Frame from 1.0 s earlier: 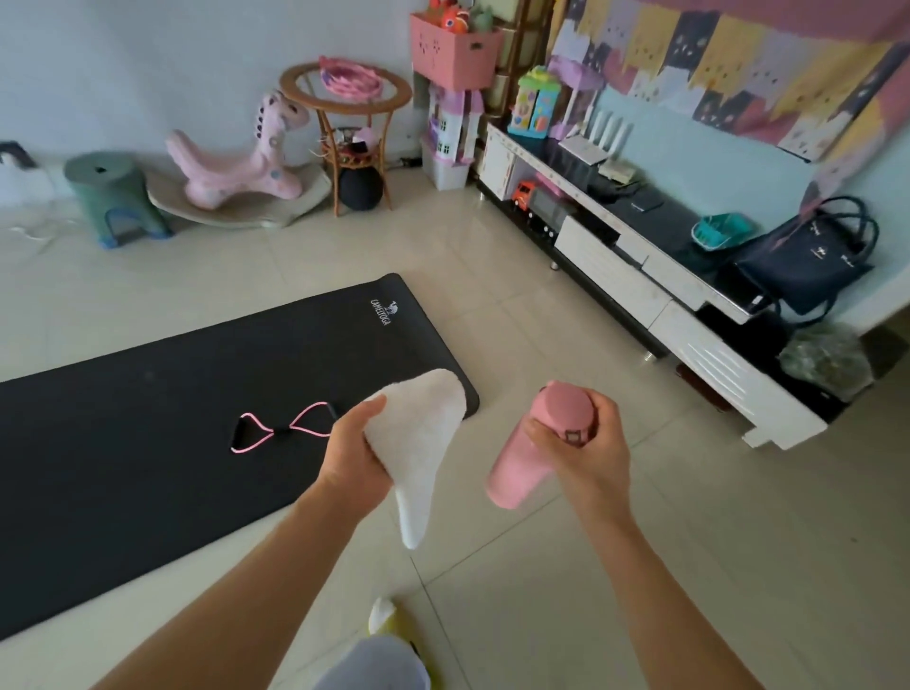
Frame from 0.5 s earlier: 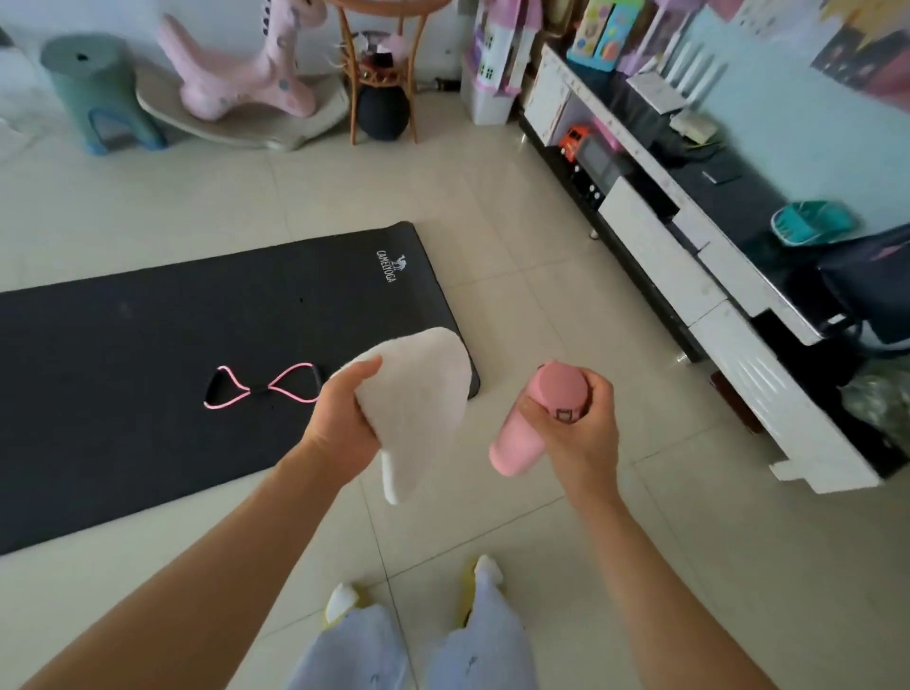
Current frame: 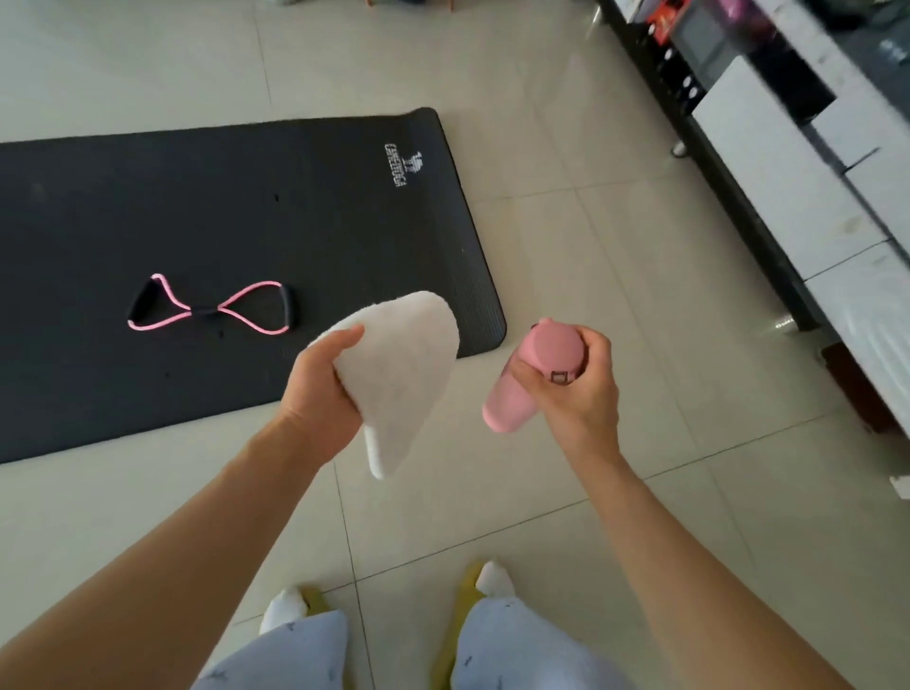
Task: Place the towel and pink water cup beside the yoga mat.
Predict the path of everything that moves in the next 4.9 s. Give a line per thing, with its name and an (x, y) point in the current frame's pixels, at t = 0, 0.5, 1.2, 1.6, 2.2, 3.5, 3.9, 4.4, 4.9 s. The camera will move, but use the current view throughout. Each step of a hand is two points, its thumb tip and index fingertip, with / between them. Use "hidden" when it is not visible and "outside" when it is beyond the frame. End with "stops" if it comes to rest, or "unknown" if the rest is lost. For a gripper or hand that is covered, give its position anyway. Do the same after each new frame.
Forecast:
white towel: (397, 366) (417, 364) (421, 368) (420, 365) (421, 370) (423, 378) (422, 385) (432, 397) (468, 394)
pink water bottle: (530, 377) (509, 378) stops
left hand: (361, 331)/(388, 315) (406, 339)/(421, 331) (414, 344)/(427, 334) (412, 347)/(421, 329) (395, 358)/(402, 346) (396, 390)/(401, 347) (399, 382)/(396, 358) (414, 387)/(413, 370) (440, 369)/(442, 359)
right hand: (510, 367)/(561, 331) (503, 358)/(535, 339) (502, 362)/(537, 350) (506, 353)/(549, 333) (443, 346)/(441, 342) (450, 389)/(446, 337) (442, 392)/(446, 356) (449, 404)/(444, 406) (471, 417)/(474, 412)

